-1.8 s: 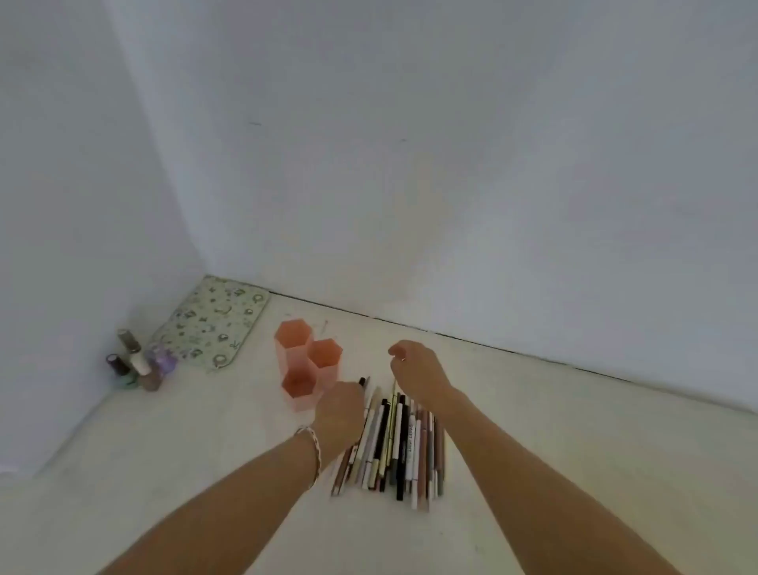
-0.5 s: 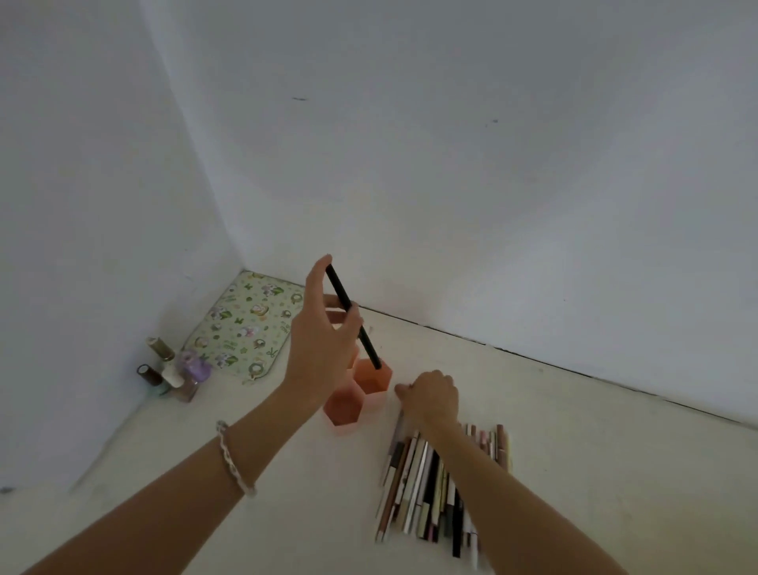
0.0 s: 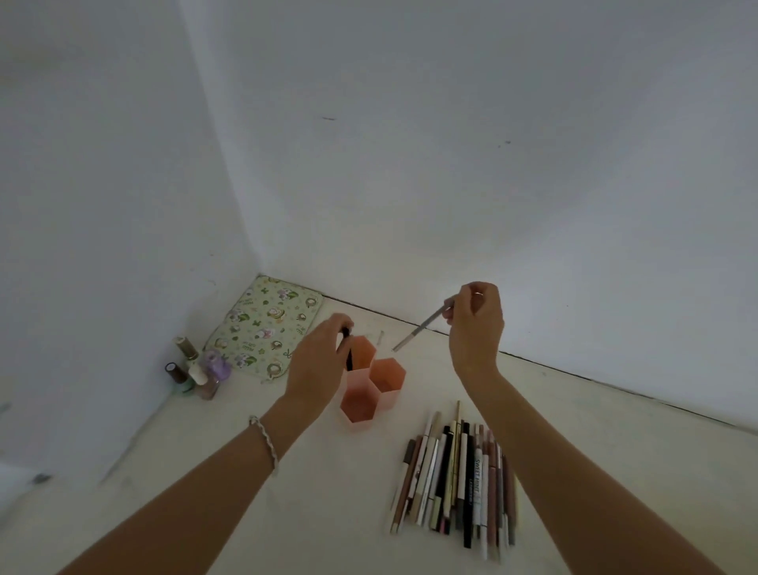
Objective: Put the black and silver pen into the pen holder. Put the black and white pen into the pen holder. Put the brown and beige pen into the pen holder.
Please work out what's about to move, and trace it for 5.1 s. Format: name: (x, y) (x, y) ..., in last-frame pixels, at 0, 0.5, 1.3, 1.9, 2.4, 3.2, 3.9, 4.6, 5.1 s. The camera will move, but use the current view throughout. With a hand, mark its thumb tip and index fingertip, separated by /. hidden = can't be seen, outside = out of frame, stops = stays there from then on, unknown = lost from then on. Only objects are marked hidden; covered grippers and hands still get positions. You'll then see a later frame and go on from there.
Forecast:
black pen: (348, 350) (356, 353) (368, 358) stops
slim silver pen: (424, 325) (378, 345) hidden hidden hidden hidden hidden hidden hidden
white pen with dark cap: (403, 471) (403, 471) (418, 414) (388, 366) (343, 313) (355, 358) (355, 358) hidden hidden
slim white pen: hidden hidden hidden (406, 457) (463, 338) hidden hidden hidden hidden
rose-brown pen: (407, 481) (407, 481) (407, 481) (407, 481) (407, 481) (407, 481) (384, 397) (359, 308) (371, 350)
beige pen: hidden hidden (430, 467) (430, 467) (430, 467) (430, 467) (430, 467) (450, 368) (413, 321)
left hand: (349, 334)/(351, 324) (370, 352)/(373, 347) (417, 420)/(415, 410) (391, 342)/(389, 313) (343, 305)/(336, 279) (401, 410)/(407, 413) (416, 424)/(416, 400) (352, 290)/(338, 261) (314, 327)/(322, 324)
right hand: (467, 292)/(461, 291) (393, 337)/(391, 330) (464, 384)/(454, 374) (415, 398)/(424, 410) (498, 309)/(494, 307) (427, 338)/(418, 324) (456, 390)/(447, 382) (468, 337)/(462, 332) (456, 289)/(450, 276)

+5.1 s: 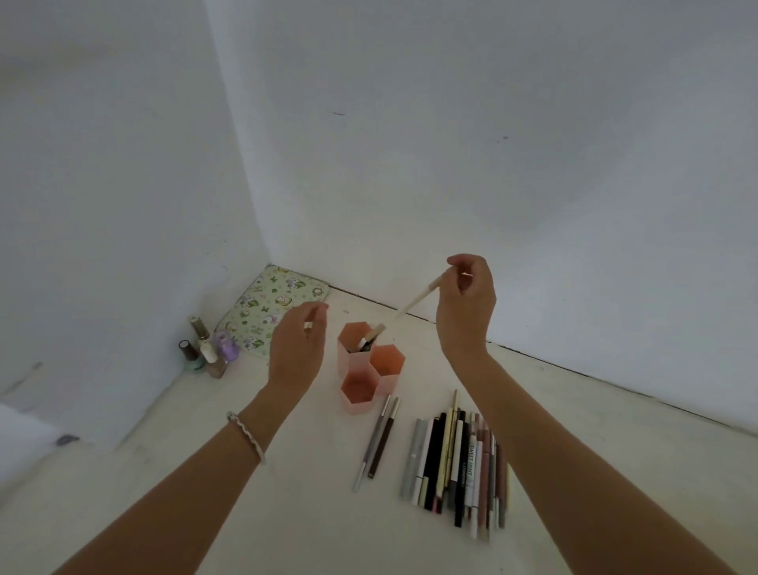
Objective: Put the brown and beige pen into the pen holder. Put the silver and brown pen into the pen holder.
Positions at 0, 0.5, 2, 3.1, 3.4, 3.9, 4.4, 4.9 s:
beige pen: (411, 305) (368, 327) (368, 327) (368, 327) (368, 327) hidden hidden hidden
thin silver pen: (373, 442) (373, 442) (328, 284) (342, 333) (342, 333) (342, 333) hidden hidden
dark brown pen with silver tip: (384, 439) (384, 439) (438, 325) hidden hidden hidden hidden hidden
thick silver-grey pen: (412, 459) (412, 459) (412, 459) (412, 459) (409, 472) (435, 385) (369, 296) (350, 339)
gold pen: (450, 436) (450, 436) (450, 436) (450, 436) (450, 436) (452, 442) (459, 361) (411, 299)
left hand: (319, 311)/(326, 308) (322, 392)/(322, 406) (341, 304)/(309, 253) (401, 367)/(404, 365) (416, 425)/(413, 415) (438, 361)/(436, 345) (360, 277)/(352, 255) (332, 312)/(330, 291)
right hand: (453, 277)/(448, 265) (411, 319)/(399, 297) (469, 288)/(467, 284) (423, 328)/(414, 309) (476, 349)/(463, 334) (461, 382)/(472, 398) (488, 317)/(484, 329) (453, 274)/(455, 264)

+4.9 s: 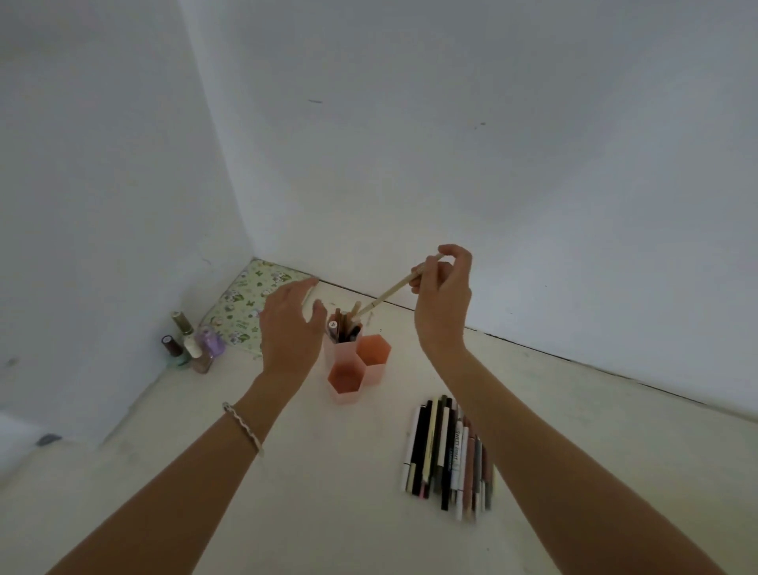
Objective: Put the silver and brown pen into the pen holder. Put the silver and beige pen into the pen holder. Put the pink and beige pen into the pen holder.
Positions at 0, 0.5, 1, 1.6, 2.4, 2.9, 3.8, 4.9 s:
gold pen: (394, 288) (341, 315) (341, 315) hidden hidden hidden hidden hidden
pinkish white pen: (410, 449) (410, 449) (410, 449) (443, 412) (437, 330) (340, 274) hidden hidden
pale yellow pen: (496, 448) (496, 448) (496, 448) (496, 448) (515, 426) (438, 316) hidden hidden
black pen with cream cap: (417, 451) (417, 451) (417, 451) (417, 451) (417, 451) (417, 451) (417, 451) (454, 355)
left hand: (315, 303)/(314, 282) (395, 344)/(408, 341) (413, 409)/(404, 407) (439, 375)/(435, 373) (421, 307)/(420, 287) (333, 266)/(335, 258) (394, 351)/(399, 344) (455, 344)/(454, 333)
right hand: (435, 261)/(436, 252) (428, 302)/(420, 289) (518, 365)/(507, 353) (525, 410)/(515, 408) (511, 410)/(520, 402) (448, 302)/(468, 279) (430, 332)/(423, 309) (492, 431)/(495, 435)

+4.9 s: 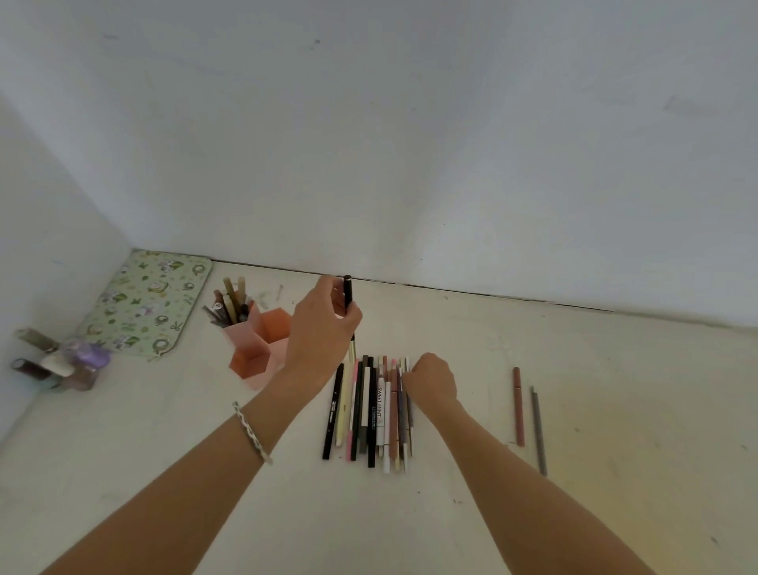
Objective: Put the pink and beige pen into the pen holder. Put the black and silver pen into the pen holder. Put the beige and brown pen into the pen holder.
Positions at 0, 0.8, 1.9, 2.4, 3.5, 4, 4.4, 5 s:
black pen with cream cap: (349, 314) (223, 299) hidden hidden hidden hidden hidden hidden
silver pen with white end: (407, 397) (308, 275) hidden hidden hidden hidden hidden hidden
black pen: (333, 411) (333, 411) (333, 411) (339, 411) (322, 314) (205, 285) (208, 306) hidden
grey and silver pen: (403, 421) (403, 421) (403, 421) (403, 421) (411, 416) (315, 292) (233, 287) hidden
left hand: (351, 302)/(348, 291) (216, 290)/(216, 274) (332, 385)/(324, 376) (344, 374)/(333, 364) (323, 294)/(313, 274) (209, 284)/(200, 255) (156, 292)/(163, 269) (347, 391)/(342, 377)
right hand: (416, 379)/(417, 383) (325, 254)/(333, 227) (413, 310)/(402, 295) (407, 378)/(418, 383) (403, 375)/(414, 384) (344, 265)/(350, 249) (252, 269)/(245, 256) (419, 320)/(407, 304)

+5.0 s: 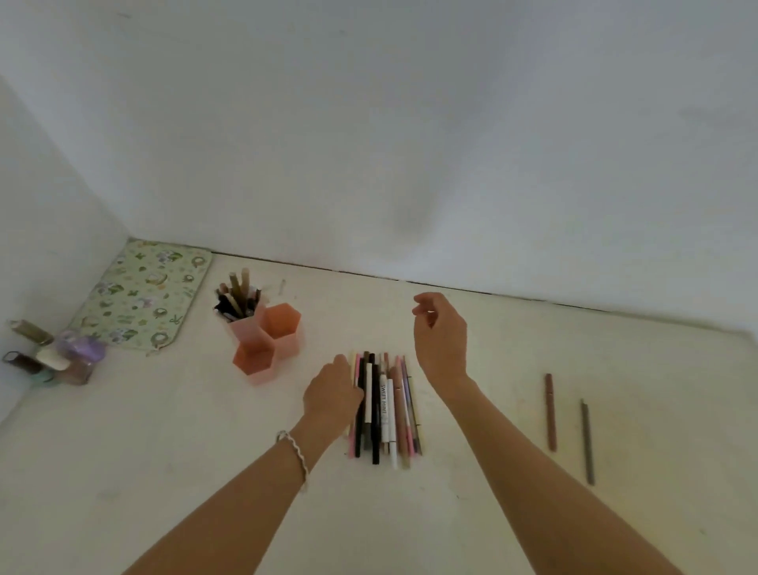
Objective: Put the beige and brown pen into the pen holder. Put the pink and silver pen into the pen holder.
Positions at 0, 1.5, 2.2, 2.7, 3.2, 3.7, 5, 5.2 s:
pale yellow pen: (352, 391) (287, 277) hidden hidden hidden hidden hidden hidden
beige pen: (413, 409) (407, 338) (256, 270) hidden hidden hidden hidden hidden
pink and silver pen: (354, 409) (354, 409) (354, 409) (354, 409) (350, 340) (365, 301) (235, 288) (235, 288)
lilac-silver pen: (410, 403) (410, 403) (410, 403) (410, 403) (410, 403) (501, 336) hidden hidden
left hand: (351, 388)/(346, 374) (293, 268)/(268, 216) (180, 290)/(181, 265) (326, 371)/(329, 359) (356, 336)/(344, 288) (365, 295)/(353, 244) (327, 331)/(331, 318) (340, 377)/(340, 362)
right hand: (426, 318)/(415, 301) (407, 336)/(408, 333) (273, 261)/(281, 230) (381, 295)/(366, 269) (474, 350)/(465, 338) (464, 339)/(467, 329) (368, 298)/(353, 269) (428, 311)/(414, 289)

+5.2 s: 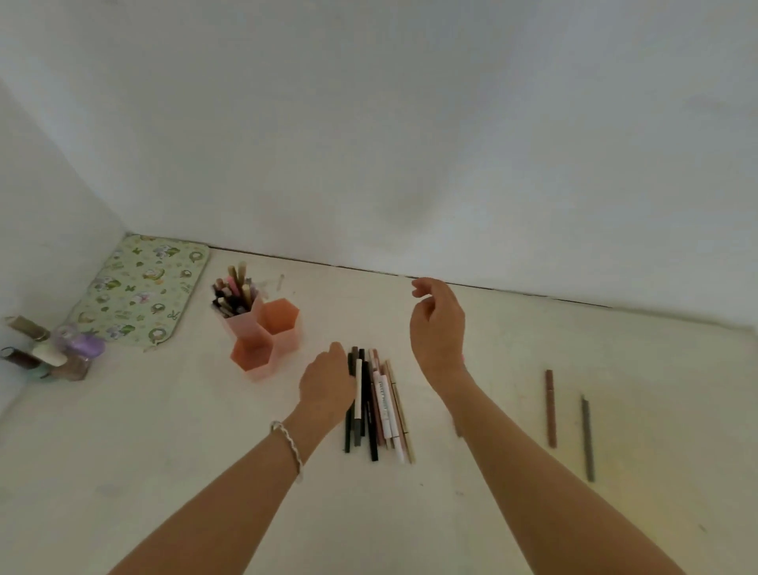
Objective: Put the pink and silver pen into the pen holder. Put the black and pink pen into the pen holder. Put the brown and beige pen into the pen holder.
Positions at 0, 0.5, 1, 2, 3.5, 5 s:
slim green-black pen: (349, 403) (361, 342) (290, 254) (284, 297) stops
pink and silver pen: (474, 391) (474, 391) (444, 301) (304, 267) hidden (288, 289)
dark olive-brown pen: hidden (336, 391) (336, 391) (336, 391) (283, 287) (279, 306)
rose-brown pen: (458, 429) (458, 429) (458, 429) (458, 429) (361, 282) hidden
white pen with grey cap: (358, 401) (358, 401) (358, 401) (358, 401) (358, 401) (351, 325)
left hand: (341, 373)/(342, 358) (365, 326)/(353, 292) (282, 228)/(276, 207) (242, 267)/(250, 239) (284, 265)/(275, 241) (350, 313)/(348, 272)
right hand: (431, 307)/(416, 285) (492, 339)/(486, 328) (442, 295)/(457, 250) (321, 265)/(337, 226) (378, 275)/(389, 248) (410, 372)/(419, 371)

